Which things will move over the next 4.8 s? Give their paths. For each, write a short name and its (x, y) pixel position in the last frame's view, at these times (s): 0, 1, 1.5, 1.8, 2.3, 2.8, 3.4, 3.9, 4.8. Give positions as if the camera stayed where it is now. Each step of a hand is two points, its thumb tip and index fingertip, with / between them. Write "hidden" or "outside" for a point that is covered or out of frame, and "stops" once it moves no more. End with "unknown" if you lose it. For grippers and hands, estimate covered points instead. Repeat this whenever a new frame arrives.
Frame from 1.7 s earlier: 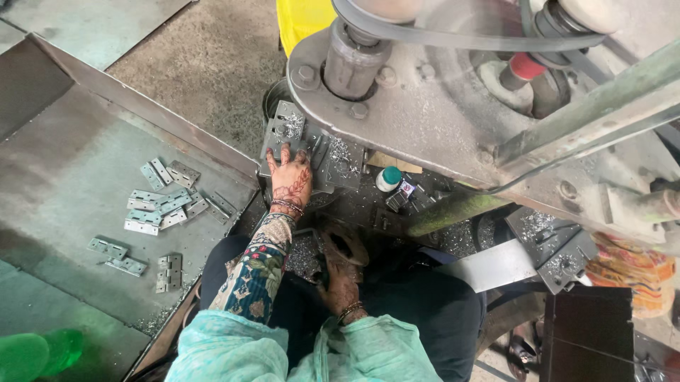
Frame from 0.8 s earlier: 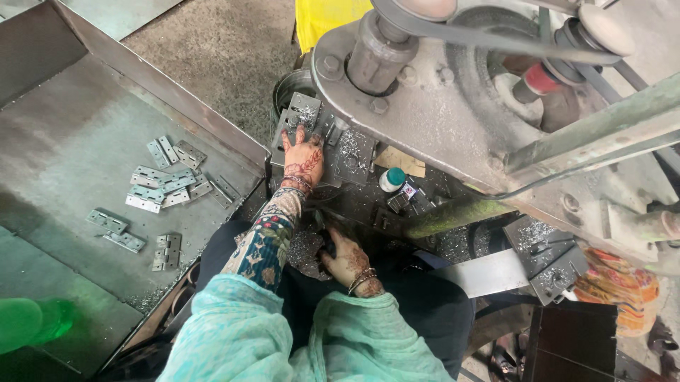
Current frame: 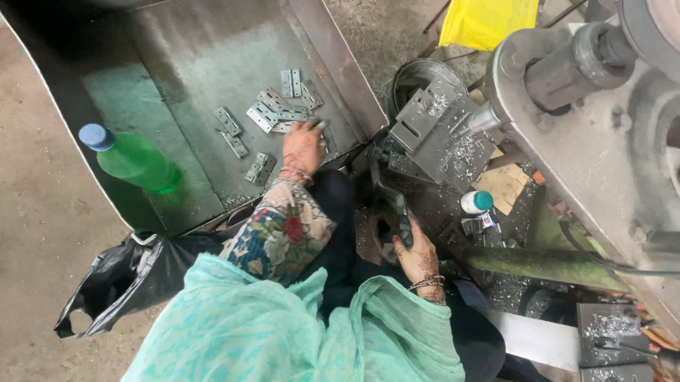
dark metal machine lever: (403, 223) (401, 228) (400, 224) (396, 222) (396, 224) (397, 226) (386, 233) (394, 225) (394, 214)
steel hinge: (260, 169) (411, 131) (450, 141) (451, 136) (453, 131) (457, 128) (453, 128) (429, 162) (447, 153)
left hand: (321, 142)/(327, 122) (392, 152)/(406, 126) (410, 157)/(422, 144) (419, 146)/(428, 136) (425, 138)/(432, 131) (428, 140)/(437, 131) (430, 137)/(440, 123) (396, 175)/(406, 162) (404, 139)/(419, 120)
right hand: (395, 238)/(412, 215) (390, 239)/(407, 216) (386, 240)/(408, 217) (382, 237)/(401, 219) (384, 241)/(404, 220) (384, 238)/(406, 218) (370, 250)/(396, 223) (382, 239)/(401, 218) (432, 176)/(443, 163)

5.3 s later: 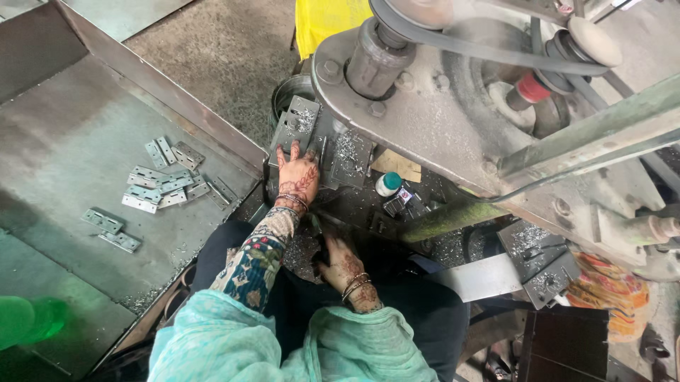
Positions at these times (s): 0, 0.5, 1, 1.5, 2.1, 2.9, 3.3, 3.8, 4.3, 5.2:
dark metal machine lever: (320, 242) (317, 255) (320, 258) (319, 260) (326, 238) (328, 235) (332, 234) (322, 239) hidden hidden
steel hinge: (323, 154) (323, 143) (330, 137) (333, 132) (185, 178) hidden hidden hidden hidden hidden
steel hinge: (120, 241) (120, 241) (120, 241) (120, 241) (120, 241) (136, 243) (131, 239) (190, 216) (342, 227) (345, 211)
left hand: (311, 168)/(316, 154) (309, 164)/(315, 151) (315, 152)/(323, 137) (322, 146)/(330, 130) (205, 201)/(200, 189) (148, 254)/(124, 236) (146, 248)/(128, 235) (201, 230)/(185, 202) (336, 239)/(330, 210) (325, 216)/(318, 188)
right hand: (318, 264)/(327, 230) (313, 279)/(324, 238) (310, 278)/(323, 245) (313, 276)/(323, 242) (326, 254)/(332, 226) (328, 251)/(332, 225) (331, 250)/(337, 225) (318, 255)/(323, 224) (344, 249)/(355, 223) (358, 223)/(347, 217)

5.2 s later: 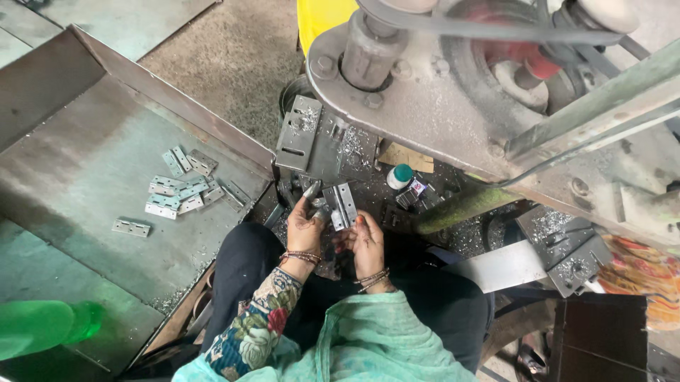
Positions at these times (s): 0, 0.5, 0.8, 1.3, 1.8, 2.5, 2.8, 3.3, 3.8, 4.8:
dark metal machine lever: hidden (326, 223) (327, 233) (326, 246) (326, 236) (326, 234) (327, 251) (327, 232) stops
steel hinge: (340, 206) (323, 155) (328, 143) (329, 135) (327, 129) (326, 131) (328, 125) (321, 156) (311, 175) (320, 158)
left hand: (327, 213)/(319, 186) (308, 175)/(309, 157) (317, 171)/(314, 169) (318, 157)/(318, 156) (316, 145)/(318, 146) (317, 149)/(322, 139) (320, 150)/(324, 138) (313, 179)/(315, 168) (309, 188)/(313, 173) (314, 174)/(314, 172)
right hand: (360, 218)/(350, 213) (333, 226)/(333, 206) (322, 251)/(328, 222) (320, 267)/(333, 228) (325, 257)/(332, 232) (325, 254)/(332, 228) (317, 271)/(331, 239) (324, 252)/(332, 221) (328, 241)/(336, 217) (322, 248)/(328, 221)

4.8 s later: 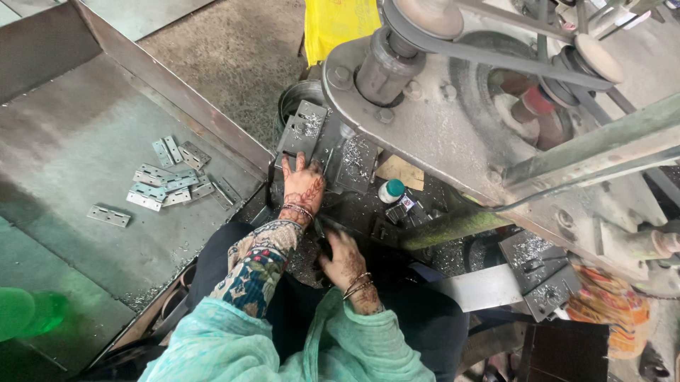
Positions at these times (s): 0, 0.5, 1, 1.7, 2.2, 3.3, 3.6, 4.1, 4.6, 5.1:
dark metal machine lever: (322, 239) (319, 264) (316, 257) (318, 261) (330, 244) (327, 241) (328, 242) (323, 242) stops
steel hinge: (328, 167) (333, 149) (332, 146) (339, 133) (267, 145) hidden hidden hidden hidden hidden
steel hinge: (225, 192) (225, 192) (225, 192) (225, 192) (225, 192) (160, 252) (169, 247) (294, 137) (323, 171) (332, 144)
left hand: (317, 181)/(317, 179) (319, 166)/(317, 162) (318, 156)/(317, 154) (323, 152)/(325, 142) (266, 162)/(268, 147) (161, 263)/(152, 245) (161, 247)/(142, 228) (297, 161)/(305, 133) (312, 189)/(310, 182) (321, 164)/(320, 161)
right hand: (319, 256)/(328, 229) (311, 281)/(327, 243) (310, 278)/(322, 242) (312, 276)/(325, 244) (324, 261)/(332, 233) (325, 257)/(332, 232) (324, 258)/(332, 232) (319, 258)/(327, 229) stops

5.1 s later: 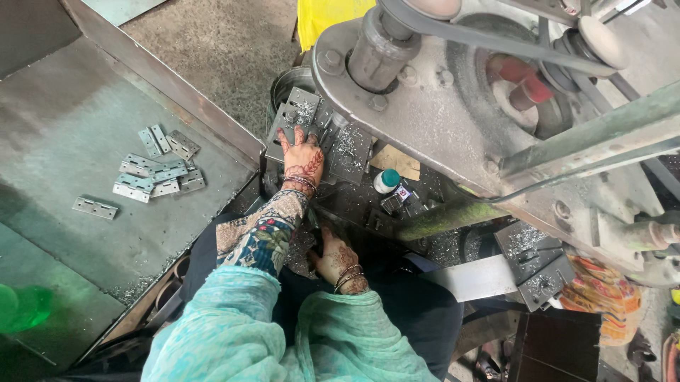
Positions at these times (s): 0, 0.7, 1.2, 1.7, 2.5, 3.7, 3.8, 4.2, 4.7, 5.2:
dark metal machine lever: (317, 237) (314, 249) (312, 253) (315, 246) (318, 229) (315, 251) (316, 254) (316, 238) (320, 237) (311, 237)
steel hinge: (326, 136) (326, 136) (326, 134) (325, 139) (330, 122) (333, 118) (334, 119) (317, 158) (314, 174) (325, 161)
left hand: (315, 157)/(313, 154) (312, 153)/(311, 148) (312, 153)/(312, 151) (308, 154)/(309, 146) (313, 148)/(317, 135) (324, 143)/(326, 133) (324, 142)/(326, 129) (303, 184)/(305, 174) (306, 185)/(307, 170) (302, 165)/(300, 151)
right hand: (309, 254)/(323, 223) (309, 268)/(323, 234) (306, 270)/(321, 239) (308, 265)/(322, 228) (316, 248)/(325, 223) (310, 270)/(324, 240) (311, 271)/(326, 240) (311, 259)/(322, 226) (317, 248)/(327, 225) (341, 177)/(345, 171)

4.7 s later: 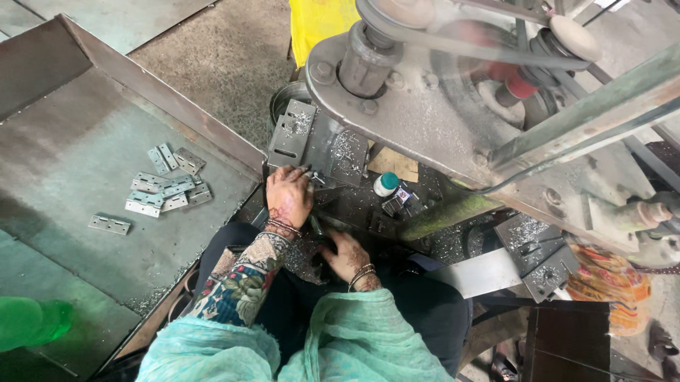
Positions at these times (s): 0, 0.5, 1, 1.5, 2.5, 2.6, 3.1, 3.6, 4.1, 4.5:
dark metal machine lever: (324, 237) (316, 237) (319, 225) (320, 243) (321, 250) (322, 247) (320, 255) (322, 248) (321, 239) (321, 254)
steel hinge: (314, 176) (325, 164) (323, 161) (324, 148) (326, 141) (326, 144) (328, 137) (328, 131) stops
left hand: (308, 187)/(308, 173) (304, 170)/(301, 156) (311, 177)/(310, 164) (310, 162)/(312, 158) (314, 158)/(312, 156) (313, 154)/(311, 151) (313, 151)/(313, 148) (316, 152)/(317, 144) (316, 153)/(318, 143) (318, 150)/(321, 139)
right hand: (322, 247)/(331, 226) (341, 178)/(344, 172) (322, 226)/(325, 202) (314, 262)/(329, 232) (315, 273)/(327, 238) (317, 264)/(327, 232) (311, 274)/(323, 240) (316, 266)/(324, 235) (320, 257)/(328, 229) (313, 273)/(323, 242)

